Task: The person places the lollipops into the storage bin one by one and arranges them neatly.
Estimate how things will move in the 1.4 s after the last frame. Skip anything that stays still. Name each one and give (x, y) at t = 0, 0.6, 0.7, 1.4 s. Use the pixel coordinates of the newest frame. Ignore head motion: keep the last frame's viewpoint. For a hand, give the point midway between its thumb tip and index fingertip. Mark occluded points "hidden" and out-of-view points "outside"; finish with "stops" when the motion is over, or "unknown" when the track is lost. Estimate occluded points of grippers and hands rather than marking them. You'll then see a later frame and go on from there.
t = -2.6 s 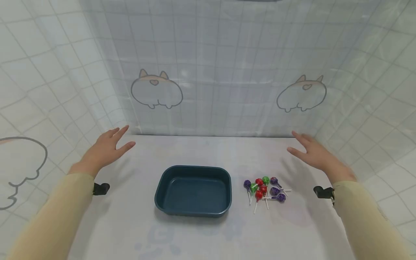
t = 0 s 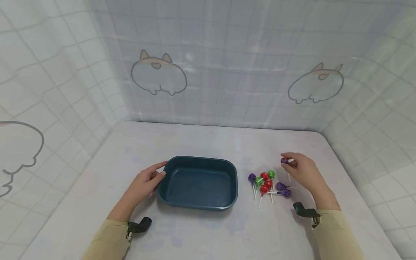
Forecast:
purple lollipop: (285, 162) (273, 157) (270, 157) (230, 158)
right hand: (278, 163) (267, 157) (264, 158) (223, 158)

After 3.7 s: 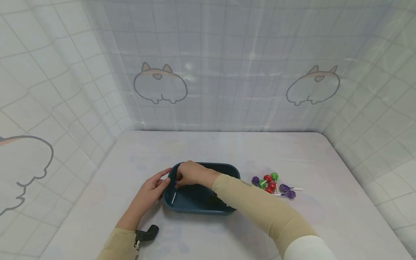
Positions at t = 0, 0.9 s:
right hand: (169, 187) (175, 177)

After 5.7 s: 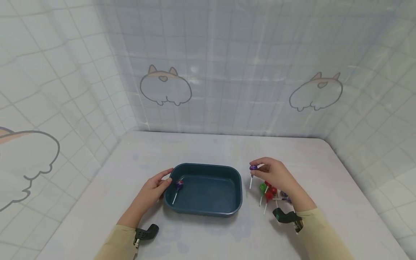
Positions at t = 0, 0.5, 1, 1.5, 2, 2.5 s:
purple lollipop: (254, 169) (249, 169) (244, 171) (223, 169) (207, 168) (192, 171)
right hand: (245, 170) (242, 171) (237, 173) (218, 172) (199, 170) (185, 173)

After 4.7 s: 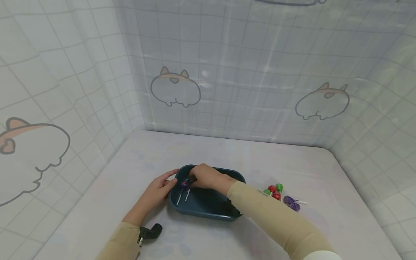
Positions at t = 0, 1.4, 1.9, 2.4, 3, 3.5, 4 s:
right hand: (183, 186) (201, 175) (224, 169) (244, 173) (268, 183) (283, 191) (283, 199)

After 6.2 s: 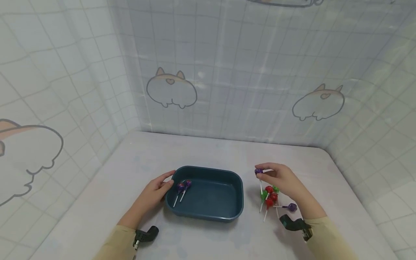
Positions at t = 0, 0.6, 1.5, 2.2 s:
purple lollipop: (259, 172) (236, 167) (203, 171) (191, 185)
right hand: (251, 174) (228, 169) (196, 173) (184, 188)

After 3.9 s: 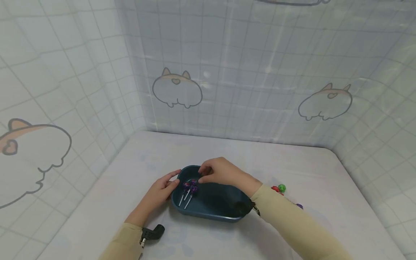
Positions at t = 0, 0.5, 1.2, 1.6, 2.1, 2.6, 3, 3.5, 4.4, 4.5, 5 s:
purple lollipop: (300, 206) (300, 206) (300, 206) (300, 206) (300, 206) (300, 206) (299, 208) (304, 204) (307, 197) stops
right hand: (193, 179) (213, 175) (249, 176) (267, 185) (286, 193) (291, 201) (291, 211) (295, 208) (300, 196) stops

